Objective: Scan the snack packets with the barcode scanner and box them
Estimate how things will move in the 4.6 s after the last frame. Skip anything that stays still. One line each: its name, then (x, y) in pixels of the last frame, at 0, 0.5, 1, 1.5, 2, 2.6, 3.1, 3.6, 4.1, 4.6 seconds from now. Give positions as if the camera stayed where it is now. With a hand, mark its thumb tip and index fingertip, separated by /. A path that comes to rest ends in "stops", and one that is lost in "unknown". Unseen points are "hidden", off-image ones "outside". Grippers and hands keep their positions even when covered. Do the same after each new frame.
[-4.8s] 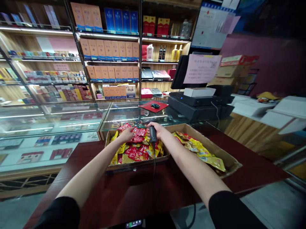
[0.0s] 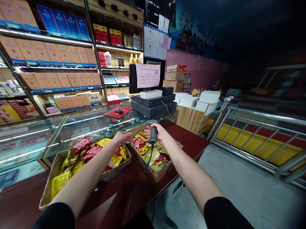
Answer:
gray handheld barcode scanner: (153, 132) (120, 140) (93, 150) (96, 147) (113, 156) (100, 165) (91, 170) (92, 170) (111, 141) (114, 143)
red snack packet: (82, 144) (82, 144) (83, 143) (88, 139) (101, 143) (97, 141) (96, 139) (99, 139) (99, 142) (103, 143)
left hand: (134, 133)/(132, 135) (91, 139)/(90, 138) (78, 148)/(75, 148) (84, 146)/(80, 144) (97, 147)/(98, 147) (92, 145)/(93, 145) (90, 142)/(93, 142) (90, 143)/(93, 141) (91, 143)/(93, 144) (98, 143)/(95, 145)
right hand: (151, 126)/(147, 127) (115, 133)/(112, 133) (88, 143)/(86, 143) (91, 142)/(89, 141) (108, 148)/(107, 145) (89, 163)/(93, 162) (78, 171)/(85, 173) (79, 170)/(84, 171) (108, 135)/(102, 136) (110, 136)/(108, 136)

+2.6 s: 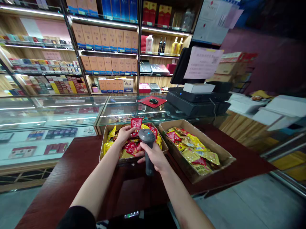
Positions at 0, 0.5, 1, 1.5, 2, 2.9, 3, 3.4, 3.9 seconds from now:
gray handheld barcode scanner: (148, 148) (141, 150) (141, 149) (153, 129) (156, 131) (206, 129) (203, 129) (169, 130) (147, 134)
red snack packet: (136, 125) (136, 122) (137, 123) (137, 126) (140, 127) (180, 136) stops
left hand: (137, 127)/(136, 128) (135, 124)/(136, 125) (134, 124)/(135, 123) (136, 125)/(135, 127) (141, 127)/(138, 128) (184, 128)/(181, 128) (179, 127)/(176, 127) (142, 123)/(139, 123) (130, 134)/(131, 132)
right hand: (139, 142)/(140, 142) (132, 146)/(134, 150) (132, 145)/(134, 148) (151, 122)/(145, 121) (153, 123)/(150, 123) (201, 122)/(197, 122) (199, 122)/(194, 121) (163, 122)/(160, 120) (141, 128)/(139, 128)

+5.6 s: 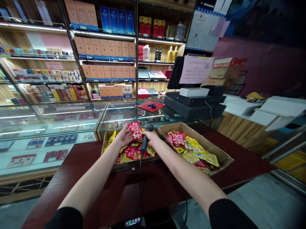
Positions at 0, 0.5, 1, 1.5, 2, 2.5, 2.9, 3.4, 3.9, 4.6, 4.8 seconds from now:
gray handheld barcode scanner: (145, 140) (148, 143) (142, 153) (139, 154) (138, 155) (138, 155) (151, 137) (189, 130) (193, 131) (146, 139) (143, 142)
red snack packet: (135, 130) (136, 133) (135, 131) (133, 128) (134, 129) (134, 129) (137, 133) (171, 126) (175, 139) stops
left hand: (129, 126)/(132, 129) (136, 133)/(135, 132) (135, 133)/(133, 131) (133, 129)/(132, 126) (133, 129)/(132, 126) (133, 130)/(132, 126) (136, 132)/(135, 130) (172, 122)/(170, 123) (172, 125)/(169, 126) (129, 133)/(129, 132) (126, 141)/(129, 137)
right hand: (139, 132)/(142, 131) (141, 138)/(141, 141) (134, 149)/(135, 154) (130, 152)/(132, 158) (130, 152)/(131, 157) (130, 152)/(132, 158) (147, 130)/(144, 129) (184, 122)/(184, 122) (189, 124)/(187, 123) (140, 133)/(139, 132) (137, 135)/(136, 134)

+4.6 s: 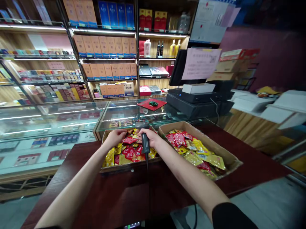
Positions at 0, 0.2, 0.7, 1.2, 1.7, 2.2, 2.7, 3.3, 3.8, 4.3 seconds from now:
gray handheld barcode scanner: (145, 140) (142, 143) (141, 143) (146, 141) (145, 138) (147, 137) (147, 139) (146, 133) (134, 156) (132, 157)
red snack packet: (130, 140) (130, 140) (130, 140) (128, 138) (130, 132) (132, 132) (133, 131) (129, 125) stops
left hand: (127, 133)/(128, 132) (125, 141)/(128, 137) (126, 142)/(134, 136) (128, 137)/(129, 136) (130, 129)/(127, 129) (133, 132)/(130, 128) (132, 132)/(132, 128) (129, 126)/(128, 121) (130, 127)/(129, 123) (130, 127)/(130, 123)
right hand: (139, 133)/(138, 132) (135, 136)/(135, 135) (137, 136)/(135, 134) (141, 133)/(140, 131) (141, 131)/(138, 128) (143, 131)/(139, 128) (143, 132)/(140, 130) (139, 129)/(139, 128) (125, 155)/(128, 157) (123, 158)/(126, 163)

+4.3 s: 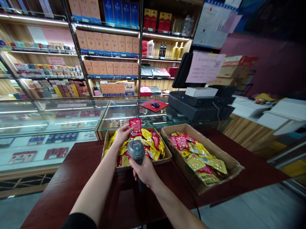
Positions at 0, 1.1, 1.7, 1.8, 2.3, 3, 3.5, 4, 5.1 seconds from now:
gray handheld barcode scanner: (138, 160) (152, 138) (199, 136) (210, 140) (177, 138) (146, 147) (146, 147) (149, 141) (148, 153)
red snack packet: (135, 127) (138, 130) (181, 135) (190, 144) stops
gold snack packet: hidden hidden hidden hidden hidden (137, 140) (131, 134) (137, 135) (133, 129)
left hand: (134, 128)/(134, 124) (136, 131)/(136, 127) (183, 132)/(179, 130) (190, 138)/(185, 135) (153, 132)/(150, 129) (136, 140)/(136, 135) (130, 135)/(128, 132) (137, 137)/(136, 133) (133, 132)/(132, 130)
right hand: (128, 160)/(132, 166) (146, 134)/(145, 131) (194, 129)/(194, 128) (204, 132)/(203, 131) (174, 132)/(172, 129) (138, 139)/(140, 139) (141, 141)/(139, 137) (144, 135)/(141, 130) (139, 149)/(141, 153)

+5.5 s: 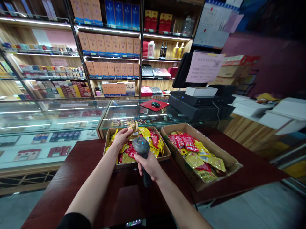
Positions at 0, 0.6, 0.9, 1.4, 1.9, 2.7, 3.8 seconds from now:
gray handheld barcode scanner: (143, 156) (142, 156) (143, 156) (143, 156) (143, 155) (191, 141) (150, 141)
gold snack packet: (133, 128) (133, 129) (133, 129) (133, 130) (133, 130) (175, 135) hidden
left hand: (134, 130)/(132, 128) (134, 130)/(132, 128) (134, 130)/(132, 128) (134, 130)/(132, 127) (133, 129)/(132, 127) (177, 134)/(172, 133) (133, 132)/(131, 133)
right hand: (133, 155)/(136, 159) (133, 155)/(136, 159) (134, 155)/(137, 159) (134, 156)/(137, 159) (135, 155)/(136, 157) (185, 132)/(182, 130) (145, 134)/(143, 133)

